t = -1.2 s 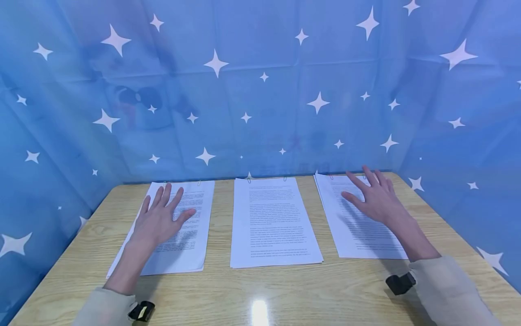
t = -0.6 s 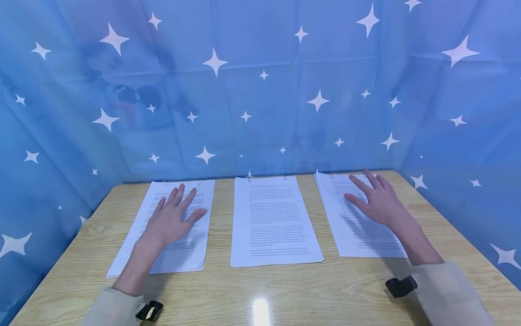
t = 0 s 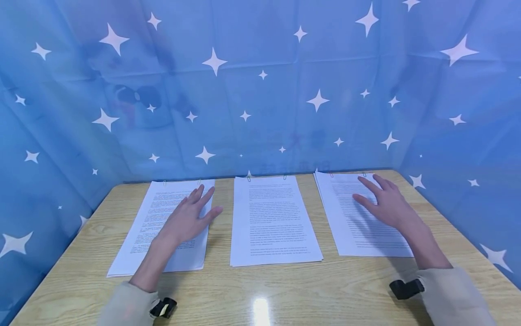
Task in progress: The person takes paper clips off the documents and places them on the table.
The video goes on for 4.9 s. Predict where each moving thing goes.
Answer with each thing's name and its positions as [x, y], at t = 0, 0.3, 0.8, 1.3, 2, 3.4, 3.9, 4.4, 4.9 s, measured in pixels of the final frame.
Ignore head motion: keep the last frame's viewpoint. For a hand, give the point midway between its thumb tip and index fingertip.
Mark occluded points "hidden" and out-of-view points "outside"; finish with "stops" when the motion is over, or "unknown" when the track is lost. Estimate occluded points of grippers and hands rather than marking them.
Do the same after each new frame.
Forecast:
pink paper clip: [332, 176] [332, 176] [332, 176] [332, 176] [332, 176] [332, 176] [331, 179] [327, 172] [324, 159]
green paper clip: [365, 175] [365, 175] [365, 175] [365, 175] [365, 175] [365, 175] [364, 173] [360, 157] [363, 147]
left hand: [222, 198] [233, 197] [250, 197] [267, 200] [292, 209] [332, 218] [335, 217] [334, 216] [334, 213]
right hand: [364, 188] [369, 188] [377, 190] [388, 196] [400, 207] [398, 216] [403, 206] [401, 194] [399, 188]

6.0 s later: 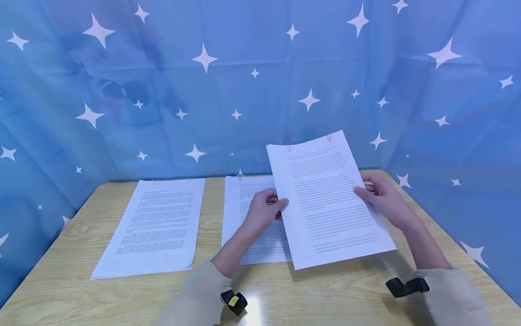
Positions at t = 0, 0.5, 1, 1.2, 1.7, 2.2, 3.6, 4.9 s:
stack of printed white pages: [324, 200] [302, 205] [286, 210] [283, 213] [280, 218] [277, 224] [274, 236] [275, 237]
pink paper clip: [289, 149] [272, 146] [265, 146] [261, 149] [260, 154] [254, 160] [243, 177] [241, 179]
green paper clip: [329, 138] [315, 142] [316, 145] [314, 149] [316, 154] [310, 159] [302, 168] [302, 169]
left hand: [294, 200] [271, 206] [253, 213] [248, 217] [245, 220] [243, 202] [249, 176] [247, 177]
right hand: [361, 184] [343, 195] [331, 200] [328, 199] [324, 198] [319, 203] [314, 209] [315, 211]

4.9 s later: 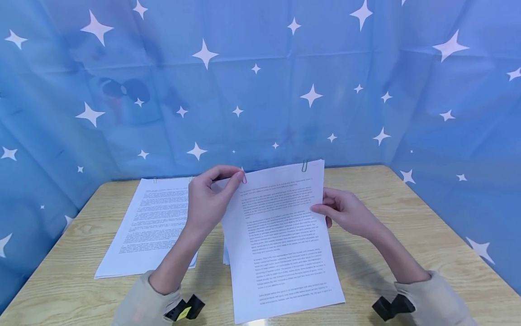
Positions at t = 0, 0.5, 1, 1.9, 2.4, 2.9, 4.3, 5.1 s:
pink paper clip: [243, 177] [226, 169] [217, 168] [208, 202] [212, 226] [218, 237] [219, 248] [219, 248]
left hand: [249, 175] [231, 164] [221, 165] [213, 201] [218, 224] [222, 235] [220, 240] [222, 204]

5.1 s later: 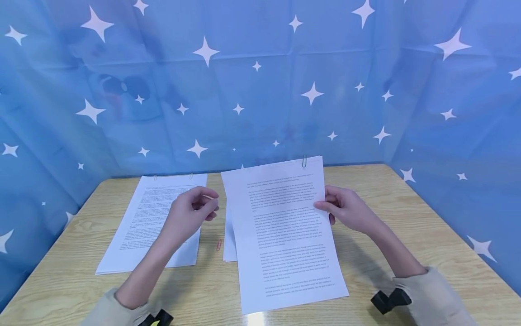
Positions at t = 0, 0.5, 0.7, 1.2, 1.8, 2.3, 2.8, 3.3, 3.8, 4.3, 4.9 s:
green paper clip: [304, 162] [304, 162] [303, 162] [302, 164] [296, 166] [296, 165] [296, 165] [297, 168] [298, 168] [298, 167] [291, 158]
left hand: [223, 202] [233, 183] [239, 178] [253, 166] [271, 167] [289, 168] [301, 166] [304, 166] [305, 167] [305, 166] [297, 158]

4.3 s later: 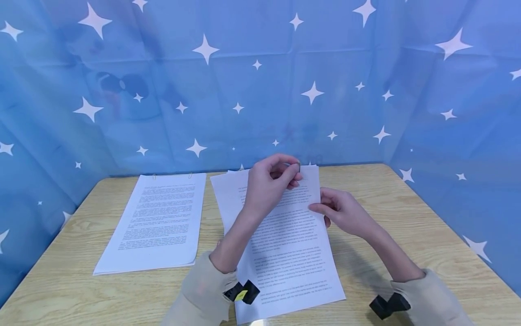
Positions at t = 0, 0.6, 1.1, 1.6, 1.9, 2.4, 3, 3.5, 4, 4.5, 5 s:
green paper clip: [299, 167] [292, 158] [290, 170] [264, 179] [252, 184] [237, 197] [223, 213] [212, 229] [208, 241] [210, 246] [210, 246]
left hand: [306, 166] [299, 158] [296, 168] [271, 177] [259, 182] [244, 196] [229, 213] [218, 227] [213, 240] [213, 242] [227, 232]

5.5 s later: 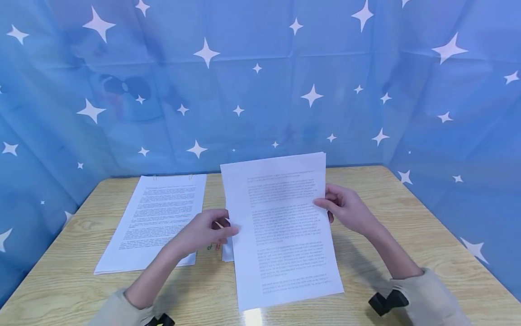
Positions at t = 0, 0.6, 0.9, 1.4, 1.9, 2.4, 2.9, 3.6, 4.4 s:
stack of printed white pages: [281, 228] [288, 214] [290, 204] [304, 199] [322, 194] [335, 199] [344, 203] [352, 201] [356, 209]
left hand: [239, 232] [248, 225] [254, 219] [271, 210] [288, 203] [302, 203] [312, 205] [324, 210] [329, 223]
right hand: [322, 201] [332, 192] [334, 193] [346, 194] [362, 188] [373, 190] [382, 194] [390, 195] [393, 201]

